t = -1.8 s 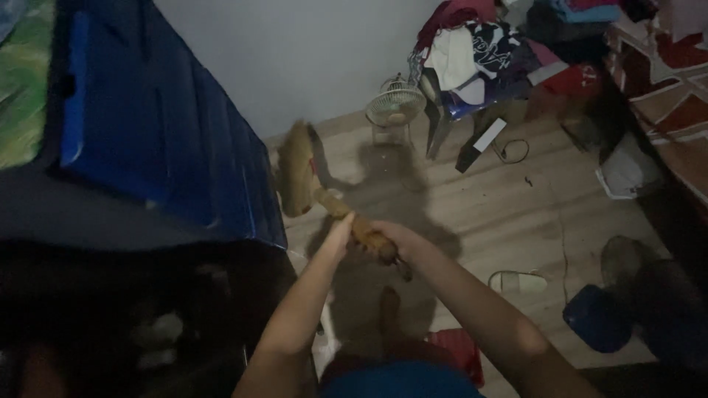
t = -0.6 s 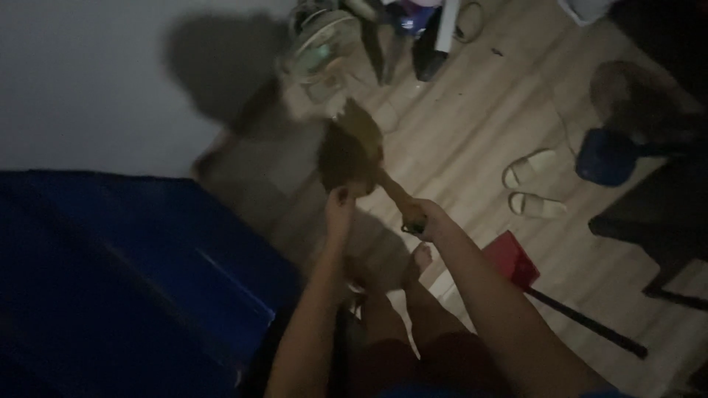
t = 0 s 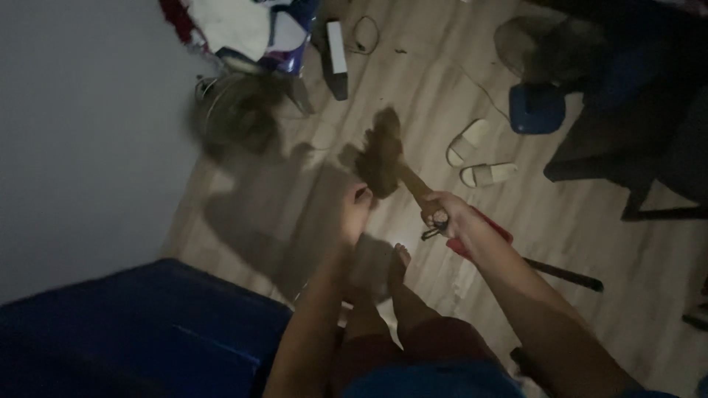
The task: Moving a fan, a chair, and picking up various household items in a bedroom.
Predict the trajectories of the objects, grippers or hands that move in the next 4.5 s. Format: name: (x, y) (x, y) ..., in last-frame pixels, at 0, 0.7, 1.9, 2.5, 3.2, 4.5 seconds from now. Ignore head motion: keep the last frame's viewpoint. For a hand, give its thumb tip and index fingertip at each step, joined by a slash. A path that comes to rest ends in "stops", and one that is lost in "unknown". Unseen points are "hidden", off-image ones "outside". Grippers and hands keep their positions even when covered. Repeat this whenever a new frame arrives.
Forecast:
straw broom: (398, 168) (438, 129) (407, 7) outside (570, 9) (544, 80)
left hand: (369, 192)/(366, 186) (406, 165)/(403, 158) (367, 34)/(366, 34) (438, 9)/(439, 7) (510, 54)/(511, 54) (508, 89)/(512, 87)
right hand: (426, 196)/(428, 203) (446, 158)/(440, 163) (411, 38)/(408, 45) (496, 7)/(491, 16) (604, 60)/(585, 60) (536, 117)/(524, 110)

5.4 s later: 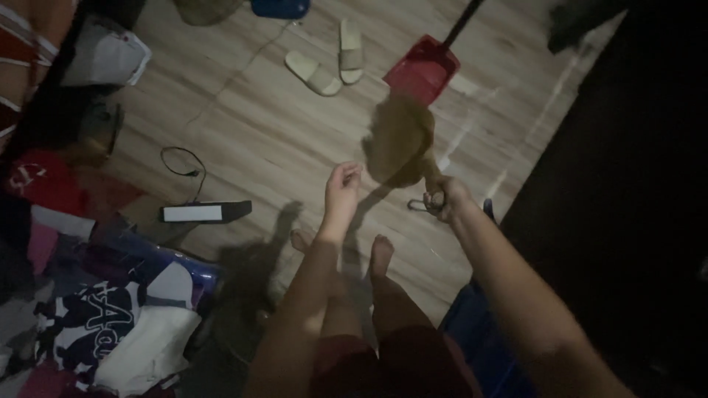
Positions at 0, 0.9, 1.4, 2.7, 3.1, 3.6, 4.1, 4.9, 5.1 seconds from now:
straw broom: (418, 157) (210, 233) (43, 208) (40, 85) (64, 115) (94, 196) (185, 197) (317, 161) (302, 140)
left hand: (355, 173)/(355, 164) (224, 240)/(221, 229) (72, 276)/(68, 264) (69, 162)/(72, 159) (74, 182)/(81, 178) (163, 219)/(178, 206) (230, 200)/(236, 205) (364, 192)/(361, 148) (360, 166)/(355, 132)
right hand: (437, 179)/(432, 184) (266, 262)/(272, 248) (119, 255)/(122, 221) (115, 91)/(131, 83) (160, 145)/(172, 135) (136, 230)/(143, 224) (227, 202)/(225, 207) (351, 180)/(354, 185) (339, 167)/(335, 164)

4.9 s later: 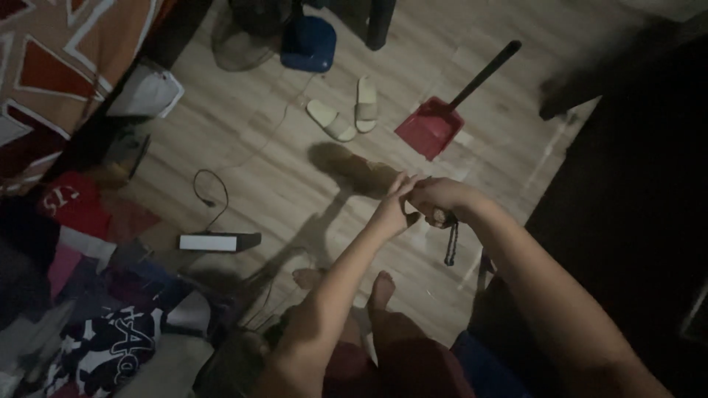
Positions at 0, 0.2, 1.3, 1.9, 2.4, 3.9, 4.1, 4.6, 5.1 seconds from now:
straw broom: (378, 180) (373, 161) (473, 120) (590, 27) outside outside outside outside outside
left hand: (413, 212)/(414, 175) (417, 187)/(418, 158) (567, 105)/(595, 73) outside outside outside outside outside outside
right hand: (411, 196)/(411, 202) (412, 180)/(404, 180) (590, 92)/(625, 63) outside outside outside outside outside outside

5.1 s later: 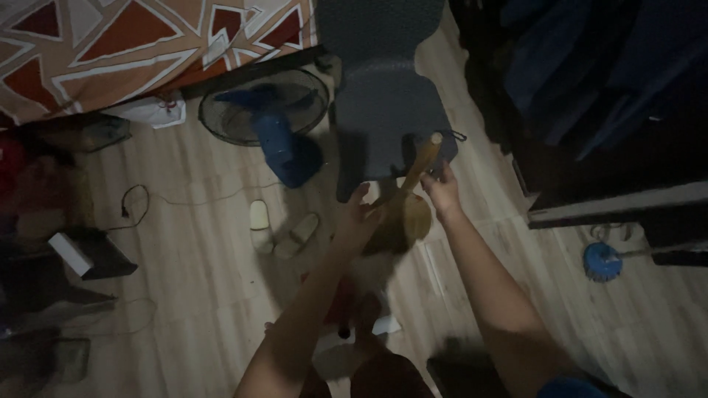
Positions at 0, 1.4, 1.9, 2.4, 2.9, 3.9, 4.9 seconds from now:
cream slide slipper: (261, 227) (261, 227) (261, 227) (261, 227) (261, 227) (284, 249) (295, 242)
cream slide slipper: (297, 234) (297, 234) (297, 234) (297, 234) (297, 234) (333, 255) (291, 268)
left hand: (381, 208)/(368, 186) outside (116, 303)/(115, 279) (209, 254)/(211, 238) (245, 256)/(251, 244) (283, 257)/(282, 251) (278, 251)/(286, 248)
right hand: (422, 174)/(441, 160) (140, 321)/(139, 304) (173, 280)/(184, 269) (232, 247)/(243, 241) (288, 261)/(294, 251) (329, 263)/(332, 255) (292, 261)/(290, 251)

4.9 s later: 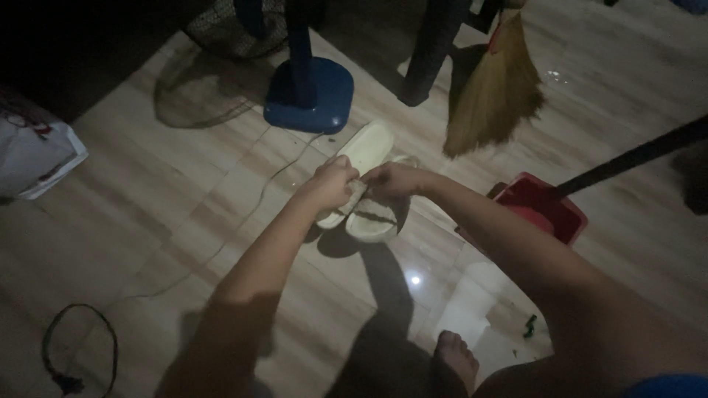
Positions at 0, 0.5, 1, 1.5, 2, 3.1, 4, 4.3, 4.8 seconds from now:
red long-handled dustpan: (537, 213) (537, 213) (537, 213) (537, 213) (537, 213) (519, 149) (517, 206) stops
cream slide slipper: (356, 171) (447, 135) (511, 160) (575, 198) (620, 193) (590, 264) stops
cream slide slipper: (382, 207) (428, 183) (477, 207) (581, 237) (574, 213) (595, 171) (569, 239) stops
left hand: (349, 190)/(357, 179) (392, 164)/(385, 132) (440, 167)/(435, 141) (488, 192)/(499, 170) (536, 167)/(532, 131) (558, 95)/(534, 92) (347, 171)/(324, 150) (322, 149)/(300, 131) (335, 134)/(316, 118)
right hand: (376, 195)/(358, 187) (448, 159)/(439, 161) (503, 185)/(494, 188) (576, 215)/(578, 226) (604, 214)/(604, 222) (589, 176)/(576, 176) (437, 131)/(400, 136) (378, 139)/(348, 153) (357, 116)/(334, 127)

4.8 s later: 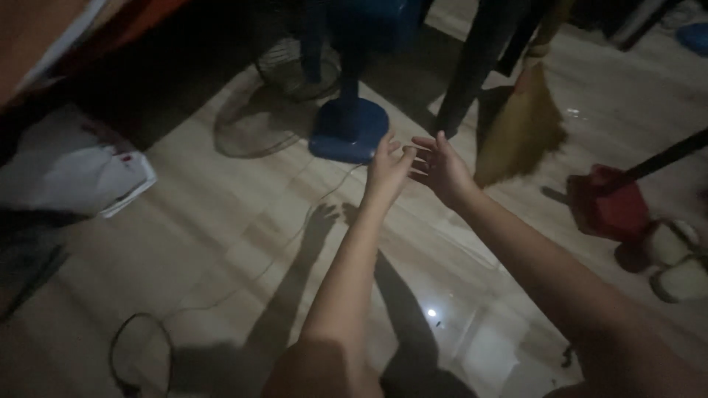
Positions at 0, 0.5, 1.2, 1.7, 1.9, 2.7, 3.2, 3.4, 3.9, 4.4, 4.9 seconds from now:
straw broom: (531, 86) (531, 86) (531, 86) (531, 86) (531, 86) (532, 128) (535, 130) (531, 139) (545, 143) (541, 167) (400, 350)
left hand: (414, 149)/(392, 132) (392, 216)/(373, 182) outside/(674, 29) outside outside outside outside outside (630, 38)/(605, 16) (676, 172)/(649, 91) outside
right hand: (443, 132)/(412, 141) (535, 134)/(481, 130) outside outside outside outside (607, 7)/(619, 4) (588, 51)/(594, 38) (656, 56)/(665, 51) outside unknown

